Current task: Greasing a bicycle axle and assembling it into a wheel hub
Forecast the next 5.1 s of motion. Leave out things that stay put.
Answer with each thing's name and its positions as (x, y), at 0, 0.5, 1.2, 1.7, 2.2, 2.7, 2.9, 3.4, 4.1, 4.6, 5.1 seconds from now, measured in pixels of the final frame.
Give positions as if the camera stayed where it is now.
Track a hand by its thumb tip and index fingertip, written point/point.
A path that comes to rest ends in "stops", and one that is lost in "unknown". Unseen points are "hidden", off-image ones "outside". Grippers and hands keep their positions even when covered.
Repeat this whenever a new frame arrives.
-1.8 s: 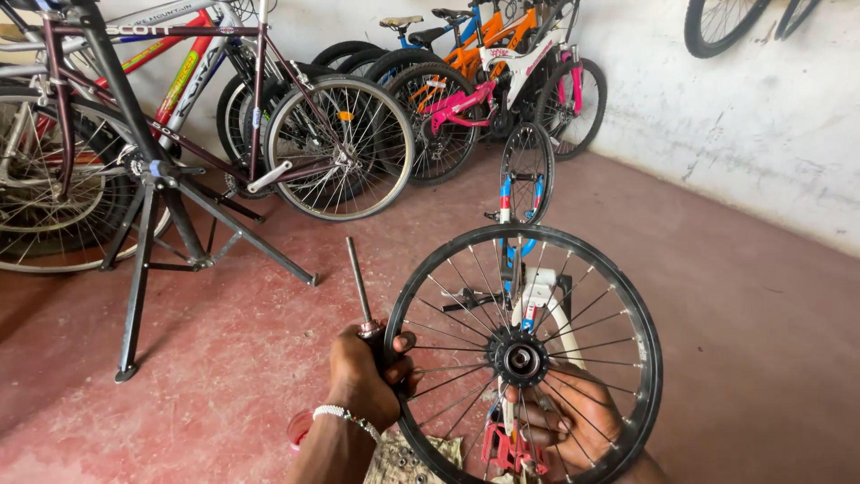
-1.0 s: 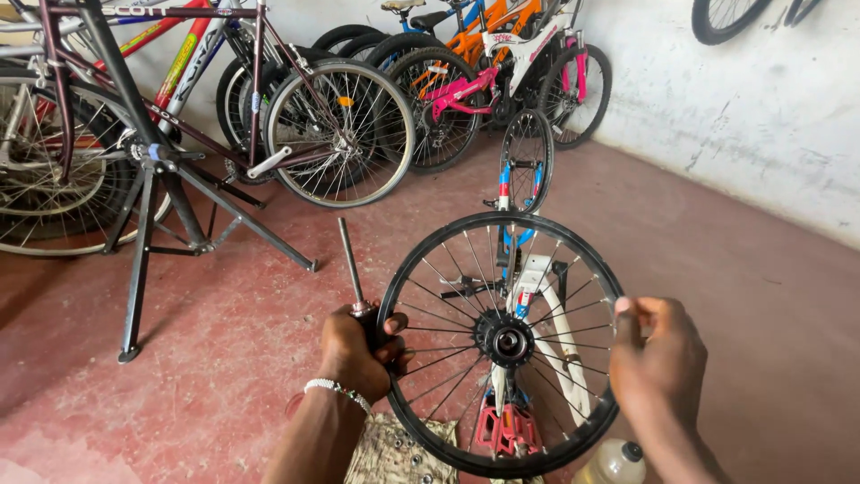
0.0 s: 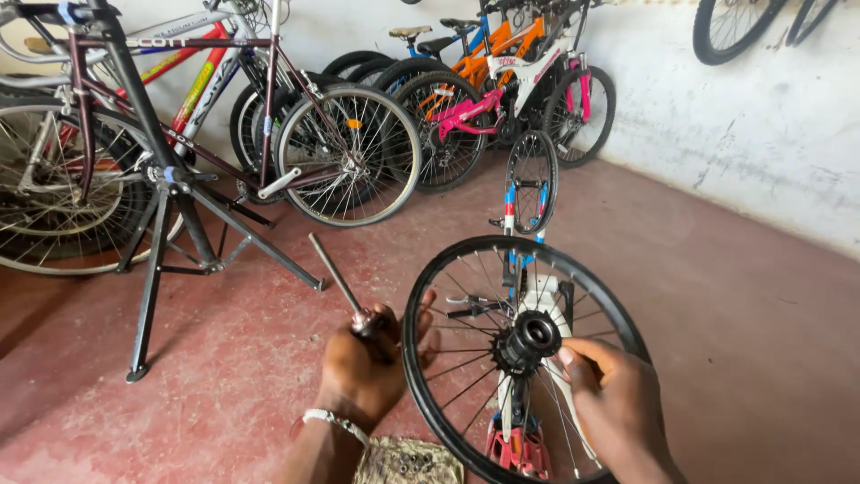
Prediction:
small black spoked bicycle wheel: (525, 355) (545, 341) (556, 389) stops
steel axle with cone and brake arm: (355, 307) (418, 328) (465, 303) (518, 310) (522, 315) (536, 317) (547, 322) (566, 322) (541, 315) (523, 320) (493, 331)
small ball bearing ring: hidden hidden hidden hidden (596, 362) (566, 356) (584, 364) (592, 354) (602, 342) (564, 362) hidden
left hand: (375, 316)/(382, 317) (438, 339)/(464, 331) (426, 333)/(437, 330) (457, 325)/(477, 342) (462, 324)/(474, 334) (481, 318)/(503, 329) (492, 320)/(515, 334) (511, 322)/(525, 334) (484, 309)/(503, 324) (474, 329)/(483, 341) (444, 344)/(455, 354)
right hand: (567, 353)/(557, 347) (589, 343)/(579, 340) (582, 390)/(573, 384) (613, 356)/(609, 362) (596, 349)/(585, 339) (576, 356)/(565, 345) (574, 343)/(559, 338) (556, 338)/(557, 340) (605, 342)/(599, 337) (563, 361)/(562, 359) (564, 367)/(554, 366)

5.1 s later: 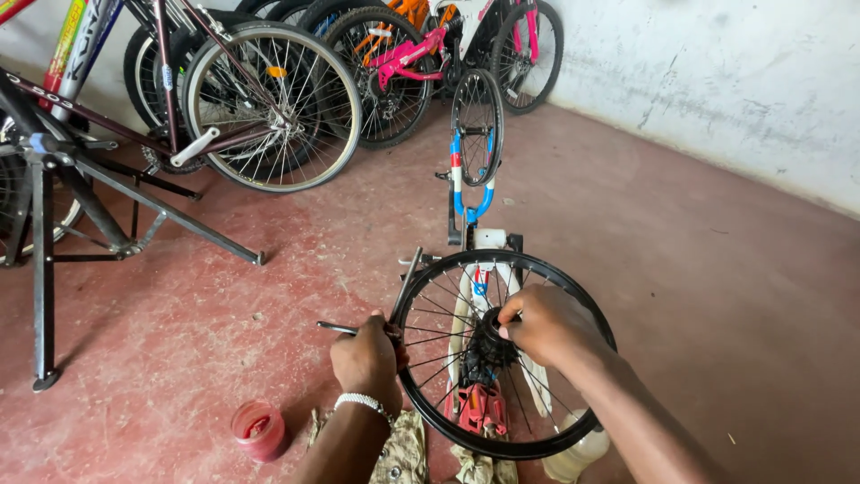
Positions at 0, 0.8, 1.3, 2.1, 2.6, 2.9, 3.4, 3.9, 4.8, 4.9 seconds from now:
small black spoked bicycle wheel: (500, 352) (500, 352) (500, 352) (500, 352) (500, 352) (500, 352) (495, 368) (483, 338) (380, 354) (388, 346)
steel axle with cone and brake arm: (398, 309) (375, 313) outside (335, 480) (340, 472) (340, 472) hidden hidden hidden hidden
left hand: (377, 317)/(389, 327) (361, 303)/(390, 307) (326, 412)/(356, 403) (323, 471)/(316, 480) outside (308, 400)/(307, 392) (500, 379)/(495, 336) (451, 331)/(444, 309) (369, 315)/(380, 312) (374, 309)/(385, 307)
right hand: (510, 327)/(500, 326) (438, 350)/(443, 378) (338, 435)/(364, 448) (391, 477)/outside outside/(401, 456) (410, 483)/(407, 480) (485, 405)/(469, 397) (499, 352)/(498, 341) (371, 332)/(388, 244) (380, 299)/(409, 247)

